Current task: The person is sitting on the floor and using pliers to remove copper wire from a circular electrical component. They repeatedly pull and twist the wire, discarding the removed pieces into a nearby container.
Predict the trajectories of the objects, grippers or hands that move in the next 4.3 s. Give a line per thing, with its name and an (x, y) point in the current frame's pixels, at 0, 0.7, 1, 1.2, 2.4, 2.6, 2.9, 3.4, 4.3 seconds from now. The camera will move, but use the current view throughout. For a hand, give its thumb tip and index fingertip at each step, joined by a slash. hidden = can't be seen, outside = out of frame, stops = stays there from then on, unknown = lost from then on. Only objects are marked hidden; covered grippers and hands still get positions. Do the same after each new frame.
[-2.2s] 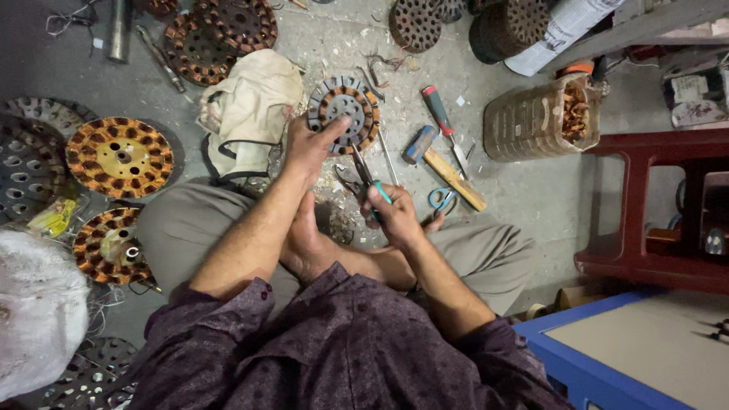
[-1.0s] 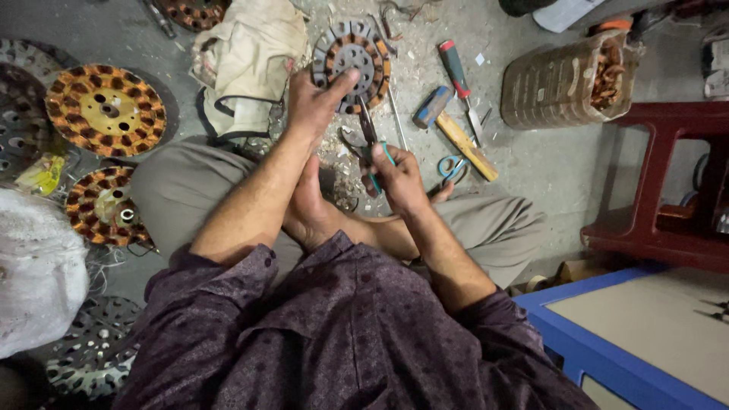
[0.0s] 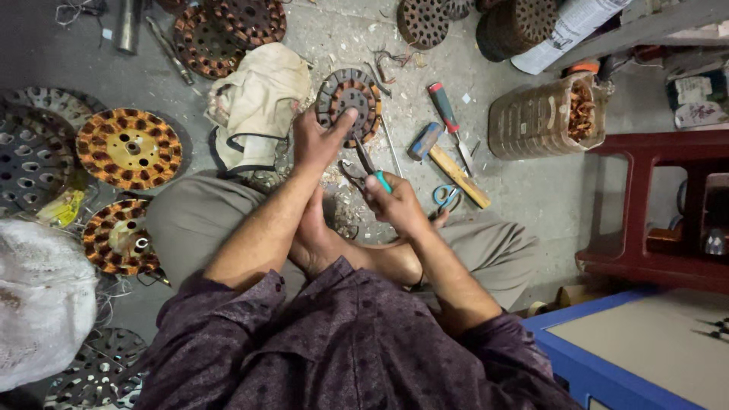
grey stator with partial copper windings: (349, 107) (350, 106) (353, 105) (353, 111) (366, 129) (360, 115) (355, 109) (359, 119) (323, 104)
teal-handled long-nose pliers: (374, 173) (368, 172) (372, 174) (366, 175) (370, 195) (370, 179) (366, 175) (358, 185) (558, 150)
left hand: (353, 110)/(342, 104) (356, 111)/(344, 104) (358, 112)/(351, 102) (360, 115)/(346, 111) (362, 125)/(364, 113) (363, 119)/(361, 105) (356, 111)/(355, 103) (364, 123)/(349, 110) (327, 107)/(314, 92)
right hand: (370, 178)/(372, 196) (369, 178)/(357, 189) (366, 179)/(366, 197) (369, 178)/(367, 200) (391, 188)/(384, 218) (368, 188)/(364, 208) (371, 177)/(355, 195) (349, 188)/(362, 185) (542, 154)/(554, 155)

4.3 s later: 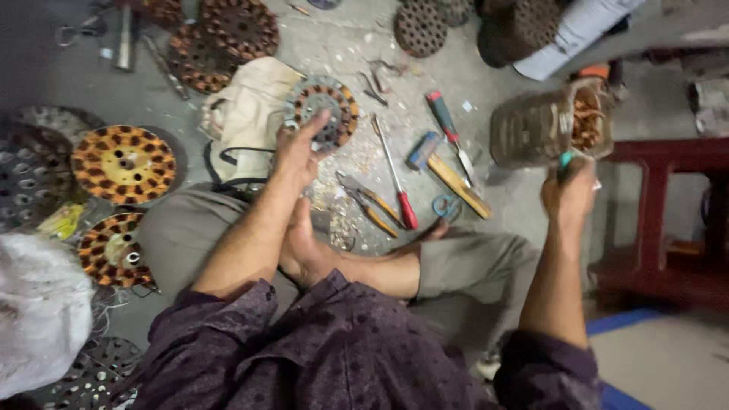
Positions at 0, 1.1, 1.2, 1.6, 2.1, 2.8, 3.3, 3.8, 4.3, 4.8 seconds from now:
grey stator with partial copper windings: (321, 114) (338, 115) (341, 116) (345, 126) (336, 122) (328, 122) (330, 118) (334, 119) (340, 122) (346, 127)
teal-handled long-nose pliers: (566, 157) (382, 181) (378, 185) (373, 180) (379, 197) (597, 168) (383, 186) (380, 183) (369, 184) (356, 185)
left hand: (325, 118)/(313, 102) (344, 121)/(337, 105) (346, 124)/(342, 110) (349, 126)/(347, 109) (349, 122)/(331, 111) (332, 125)/(324, 106) (336, 119)/(327, 105) (343, 122)/(335, 103) (346, 127)/(344, 108) (352, 136)/(335, 122)
right hand: (549, 162)/(562, 163) (378, 188)/(381, 206) (383, 188)/(380, 212) (378, 183)/(372, 201) (374, 198)/(386, 198) (582, 177)/(595, 177) (379, 197)/(382, 198) (372, 189)/(381, 199) (383, 193)/(371, 206) (355, 201)/(371, 198)

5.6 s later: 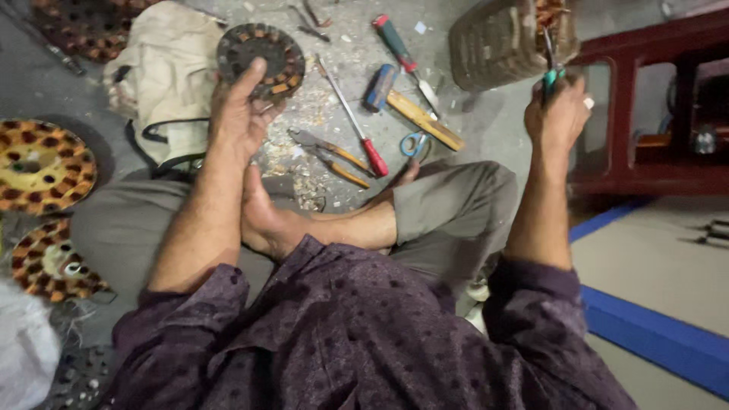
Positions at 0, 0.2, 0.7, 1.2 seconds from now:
teal-handled long-nose pliers: (551, 71) (420, 120) (339, 127) (335, 128)
left hand: (262, 69)/(256, 54) (274, 78)/(249, 54) (286, 69)/(274, 56) (284, 70)/(277, 55)
right hand: (534, 80)/(548, 76) (412, 123)/(413, 121) (334, 142)/(332, 138) (331, 140)/(335, 150)

